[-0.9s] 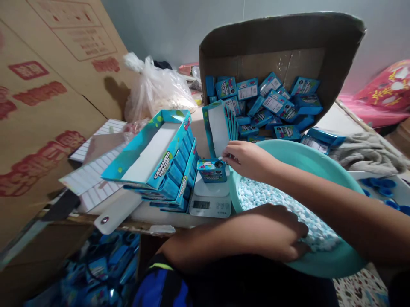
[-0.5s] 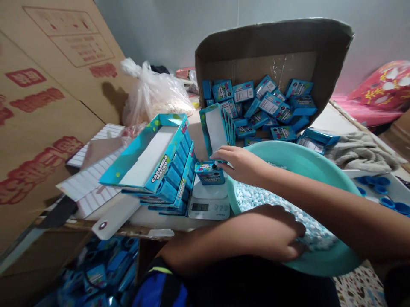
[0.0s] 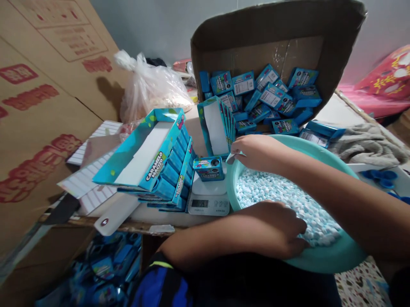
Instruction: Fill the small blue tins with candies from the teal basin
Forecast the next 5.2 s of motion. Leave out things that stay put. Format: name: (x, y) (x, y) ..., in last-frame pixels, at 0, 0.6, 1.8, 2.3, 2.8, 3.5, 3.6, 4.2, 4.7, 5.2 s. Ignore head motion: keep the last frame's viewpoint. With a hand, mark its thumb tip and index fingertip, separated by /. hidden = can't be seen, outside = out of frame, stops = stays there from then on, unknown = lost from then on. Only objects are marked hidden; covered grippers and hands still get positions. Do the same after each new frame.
small blue candy tin: (209, 168) (207, 171) (147, 110) (156, 103) stops
small blue candy tin: (285, 127) (285, 127) hidden hidden (288, 115) (327, 125) (315, 160) (268, 131) (267, 126) (269, 120)
left hand: (312, 249)/(301, 237) (305, 248)/(290, 245) (153, 183)/(151, 189) (156, 181)/(148, 186) (154, 181)/(138, 186) (221, 163)/(201, 145) (264, 155)/(246, 136) (264, 149)/(258, 132) (255, 141)/(235, 117) (252, 139)/(236, 124)
right hand: (239, 155)/(236, 159) (211, 177)/(205, 157) (149, 114)/(148, 102) (194, 99)/(195, 92) (268, 127)/(282, 119) (281, 164)/(277, 114) (282, 190)/(272, 136) (273, 217)/(269, 176) (267, 226)/(262, 186) (263, 218)/(254, 187)

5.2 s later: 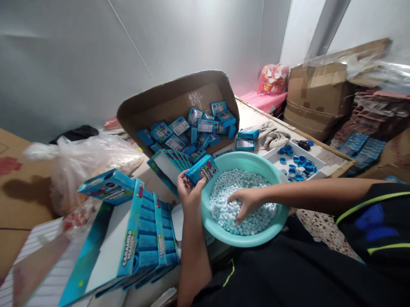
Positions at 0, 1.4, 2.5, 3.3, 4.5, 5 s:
small blue candy tin: (201, 171) (206, 176) (218, 180) stops
left hand: (204, 177)/(189, 171) (216, 182)/(203, 170) (219, 187)/(218, 174) (221, 192)/(220, 177) (223, 188)/(219, 173) (223, 186)/(218, 171)
right hand: (240, 227)/(227, 205) (241, 234)/(225, 218) (221, 157)/(225, 154) (215, 164)/(219, 162) (215, 157)/(220, 165) (215, 160)/(217, 169)

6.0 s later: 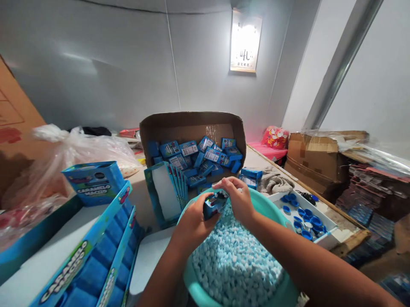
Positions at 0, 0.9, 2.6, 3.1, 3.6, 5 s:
small blue candy tin: (214, 205) (210, 201) (206, 198) (209, 202) (208, 201) (214, 209)
left hand: (218, 212)/(215, 194) (213, 210)/(212, 192) (212, 207)/(201, 183) (213, 211)/(205, 185) (213, 210)/(204, 188) (223, 220)/(221, 198)
right hand: (222, 177)/(218, 185) (218, 191)/(215, 193) (241, 293)/(210, 272) unknown

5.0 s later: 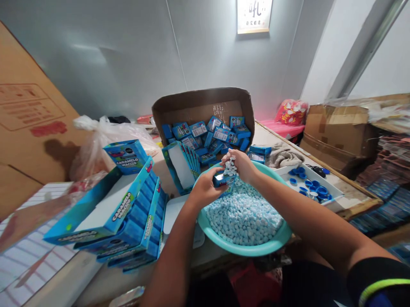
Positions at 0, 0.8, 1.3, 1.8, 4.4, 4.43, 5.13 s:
small blue candy tin: (220, 178) (213, 172) (214, 172) (215, 172) (208, 167) (209, 167) (223, 180)
left hand: (228, 187)/(226, 170) (220, 177)/(215, 162) (220, 178)/(216, 163) (221, 179)/(217, 163) (215, 173)/(205, 160) (216, 174)/(207, 161) (227, 188)/(227, 172)
right hand: (227, 150)/(227, 159) (217, 164)/(217, 161) (219, 161)/(220, 165) (220, 163)/(221, 159) unknown

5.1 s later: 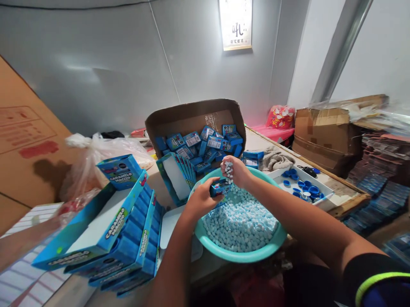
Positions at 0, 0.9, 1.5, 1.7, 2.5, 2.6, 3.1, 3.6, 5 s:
small blue candy tin: (218, 188) (215, 184) (213, 183) (212, 183) (209, 181) (208, 181) (208, 181) (204, 177) (180, 214)
left hand: (223, 196)/(222, 179) (220, 191)/(216, 175) (218, 189)/(214, 175) (217, 189)/(213, 175) (214, 186)/(208, 173) (214, 186)/(208, 173) (214, 186)/(208, 172) (210, 182)/(200, 170) outside
right hand: (224, 160)/(225, 161) (222, 152)/(219, 164) (220, 157)/(216, 171) (223, 155)/(218, 172) (212, 175)/(213, 179) (211, 177)/(212, 179) (212, 177)/(213, 179) (216, 178)/(215, 178) (233, 218)/(227, 218)

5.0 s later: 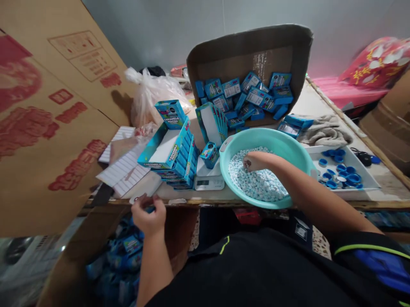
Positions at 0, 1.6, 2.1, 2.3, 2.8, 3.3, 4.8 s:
left hand: (159, 197)/(148, 197) (179, 194)/(176, 198) (180, 196)/(176, 202) unknown
right hand: (250, 171)/(245, 170) (249, 169)/(247, 171) (214, 141)/(213, 144) (211, 142)/(208, 145) (212, 144)/(211, 145) (223, 139)/(218, 144) (260, 174)/(259, 172)

